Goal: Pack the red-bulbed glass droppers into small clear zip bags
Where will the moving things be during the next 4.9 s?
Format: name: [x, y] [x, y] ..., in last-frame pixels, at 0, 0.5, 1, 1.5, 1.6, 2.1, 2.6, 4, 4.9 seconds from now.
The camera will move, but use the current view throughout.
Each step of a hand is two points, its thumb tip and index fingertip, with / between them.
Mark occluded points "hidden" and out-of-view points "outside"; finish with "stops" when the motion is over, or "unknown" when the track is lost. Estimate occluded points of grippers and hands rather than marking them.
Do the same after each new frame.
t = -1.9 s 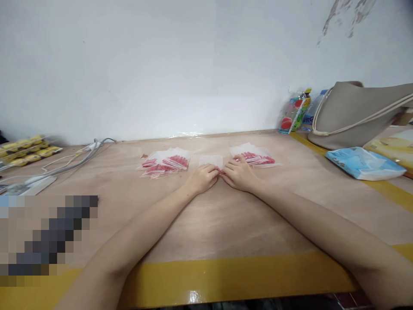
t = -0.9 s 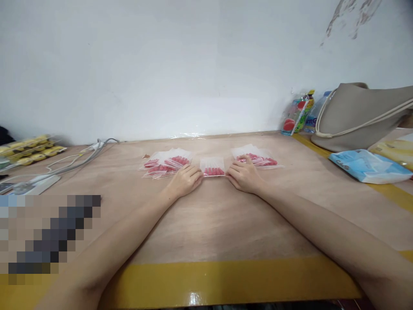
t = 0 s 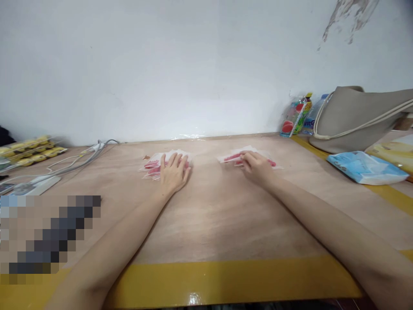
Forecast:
clear zip bag of red droppers: [234, 157] [260, 157] [260, 157] [260, 157] [260, 157] [260, 157] [260, 157] [260, 157] hidden
clear zip bag of red droppers: [179, 159] [184, 162] [211, 166] [214, 168] [214, 168] [214, 166] [214, 165] [217, 165] [265, 158]
clear zip bag of red droppers: hidden hidden [177, 161] [177, 161] [177, 161] [177, 161] [177, 161] [177, 161] [196, 165]
left hand: [190, 168]/[189, 157] [192, 172]/[190, 165] [211, 176]/[217, 173] [206, 176]/[209, 175] [206, 176]/[208, 176] [216, 175]/[218, 174] [221, 174]/[221, 176] [203, 173]/[203, 166] [207, 176]/[204, 167]
right hand: [243, 160]/[239, 162] [276, 160]/[271, 158] [229, 174]/[225, 172] [227, 176]/[228, 174] [227, 175]/[227, 175] [227, 173]/[229, 175] [224, 173]/[226, 175] [231, 167]/[226, 170] [250, 166]/[251, 159]

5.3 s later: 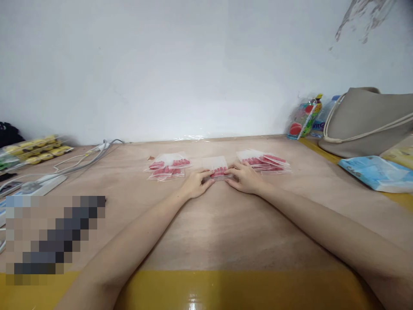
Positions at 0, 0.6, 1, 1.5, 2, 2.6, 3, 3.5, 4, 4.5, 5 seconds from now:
clear zip bag of red droppers: [217, 168] [219, 168] [220, 167] [219, 165] [220, 166] [220, 167] [220, 167] [219, 167] [227, 160] [246, 159] [244, 158]
clear zip bag of red droppers: [178, 160] [178, 160] [178, 160] [178, 160] [178, 160] [178, 160] [178, 160] [178, 160] [178, 161] [183, 161] [212, 165]
left hand: [214, 180]/[216, 172] [211, 178]/[215, 170] [220, 178]/[223, 174] [226, 174]/[225, 176] [226, 173]/[223, 176] [218, 172]/[217, 174] [209, 173]/[210, 172] [207, 172]/[207, 176] [201, 168]/[196, 165] [189, 167]/[192, 168] [214, 177]/[217, 170]
right hand: [227, 179]/[224, 175] [231, 174]/[230, 176] [231, 173]/[231, 176] [229, 173]/[230, 173] [229, 172]/[228, 174] [231, 171]/[230, 173] [231, 171]/[231, 174] [233, 171]/[231, 173] [240, 159]/[239, 162] [260, 165]/[259, 164] [231, 174]/[228, 172]

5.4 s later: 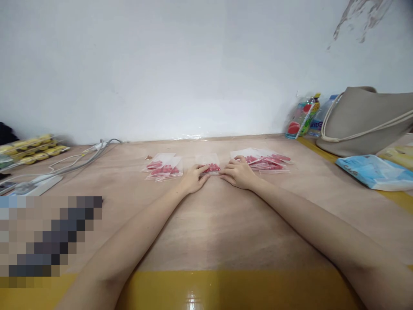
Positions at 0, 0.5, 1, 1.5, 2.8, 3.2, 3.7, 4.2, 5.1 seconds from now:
clear zip bag of red droppers: [208, 165] [209, 165] [212, 165] [214, 166] [216, 164] [218, 165] [239, 159] stops
clear zip bag of red droppers: [156, 163] [156, 163] [156, 163] [156, 163] [156, 163] [156, 163] [155, 163] [171, 163] [212, 168]
left hand: [209, 174]/[210, 166] [209, 173]/[211, 167] [209, 171]/[213, 168] [215, 173]/[216, 175] [206, 171]/[204, 174] [210, 179]/[208, 170] [161, 160]/[158, 158] [174, 156]/[174, 153] [208, 173]/[215, 169]
right hand: [221, 175]/[221, 174] [223, 171]/[221, 174] [228, 169]/[225, 172] [225, 171]/[225, 172] [231, 168]/[230, 170] [230, 171]/[225, 171] [248, 161]/[253, 158] [228, 172]/[228, 172] [224, 172]/[223, 172]

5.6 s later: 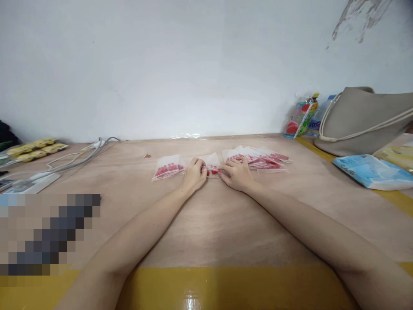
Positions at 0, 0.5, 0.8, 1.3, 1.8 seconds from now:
left hand: [203, 168]/[207, 167] [203, 174]/[209, 168] [203, 171]/[205, 171] [205, 180]/[207, 175] [203, 179]/[203, 182]

